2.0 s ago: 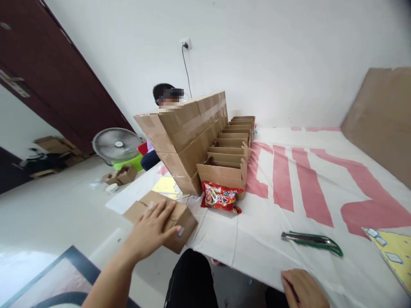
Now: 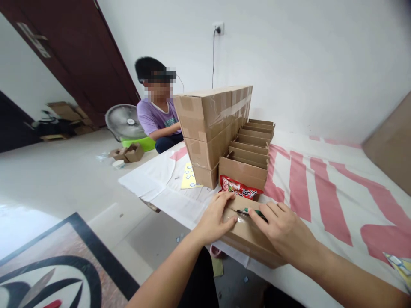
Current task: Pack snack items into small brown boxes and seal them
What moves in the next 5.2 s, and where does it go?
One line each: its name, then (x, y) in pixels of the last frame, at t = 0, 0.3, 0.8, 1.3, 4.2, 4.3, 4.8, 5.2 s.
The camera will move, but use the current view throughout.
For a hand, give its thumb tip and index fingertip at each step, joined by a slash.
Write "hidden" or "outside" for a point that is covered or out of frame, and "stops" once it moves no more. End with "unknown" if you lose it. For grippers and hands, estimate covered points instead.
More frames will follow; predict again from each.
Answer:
small brown cardboard box: (250, 231) (253, 230) (255, 229) (254, 232) (261, 225) stops
green utility knife: (254, 214) (283, 224) (308, 250) hidden hidden hidden (321, 254) (321, 254)
left hand: (234, 217)/(237, 194) (234, 217)/(238, 198) (235, 216)/(240, 204) (234, 210)/(240, 205) unknown
right hand: (266, 219)/(252, 209) (299, 233)/(278, 222) (320, 253)/(305, 243) (257, 217)/(254, 213) unknown

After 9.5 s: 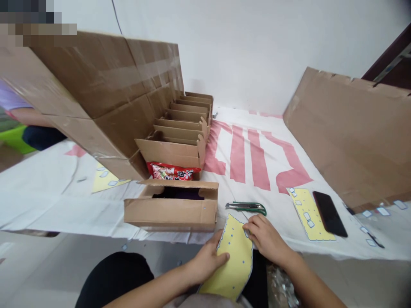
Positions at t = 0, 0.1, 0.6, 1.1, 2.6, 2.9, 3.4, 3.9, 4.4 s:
yellow dotted paper sheet: (231, 259) (231, 260) (231, 259) (230, 257) (246, 250) (246, 219) (242, 216) stops
yellow dotted paper sheet: (310, 215) (310, 215) (310, 215) (311, 215) (328, 217) (319, 201) (295, 206) stops
left hand: (229, 258)/(233, 233) (229, 258)/(233, 233) (229, 258)/(231, 233) (227, 257)/(231, 234) (240, 248)/(242, 220) (239, 217)/(231, 192) (246, 232)/(254, 221) (249, 238)/(251, 228) (247, 239)/(250, 229)
right hand: (253, 233)/(244, 231) (252, 232)/(245, 233) (300, 197)/(299, 199) (300, 192)/(297, 187) (301, 190)/(307, 189) (307, 176)/(305, 174) (298, 188)/(296, 184) (288, 204)/(280, 202) (277, 200)/(275, 195)

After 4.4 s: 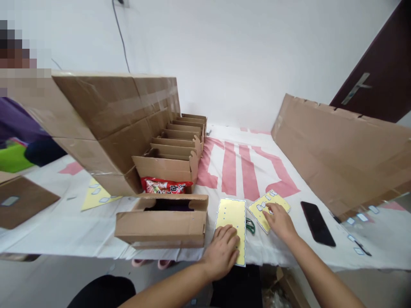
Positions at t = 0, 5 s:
yellow dotted paper sheet: (232, 228) (273, 210)
left hand: (237, 251)/(240, 240) (134, 238)/(130, 223)

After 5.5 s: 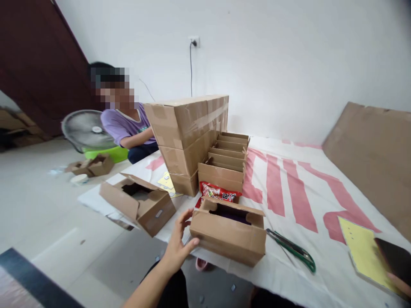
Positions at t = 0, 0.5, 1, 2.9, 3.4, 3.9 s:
small brown cardboard box: (228, 231) (229, 229) (228, 230) (229, 244) (219, 221) (219, 219)
green utility knife: (292, 249) (292, 249) (278, 239) (293, 257) stops
purple tissue pack: (231, 214) hidden hidden (247, 244) (250, 174) (239, 152)
left hand: (196, 235)/(188, 209) (202, 210)/(208, 209) (201, 211)/(206, 203) (197, 246)/(197, 248) (182, 242)/(197, 228) (245, 153)/(240, 144)

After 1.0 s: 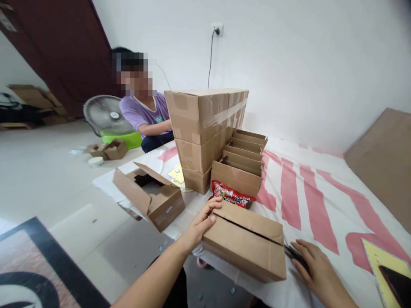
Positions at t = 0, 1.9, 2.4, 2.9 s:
small brown cardboard box: (244, 241) (245, 257) (234, 229) (236, 229)
green utility knife: (298, 258) outside stops
purple tissue pack: hidden (261, 257) (275, 182) (260, 154)
left hand: (216, 216)/(221, 206) (209, 255)/(210, 258) (195, 248)/(210, 234) (274, 157)/(265, 146)
right hand: (294, 258)/(292, 244) (250, 252)/(240, 243) (288, 185)/(285, 165) (267, 154)/(270, 144)

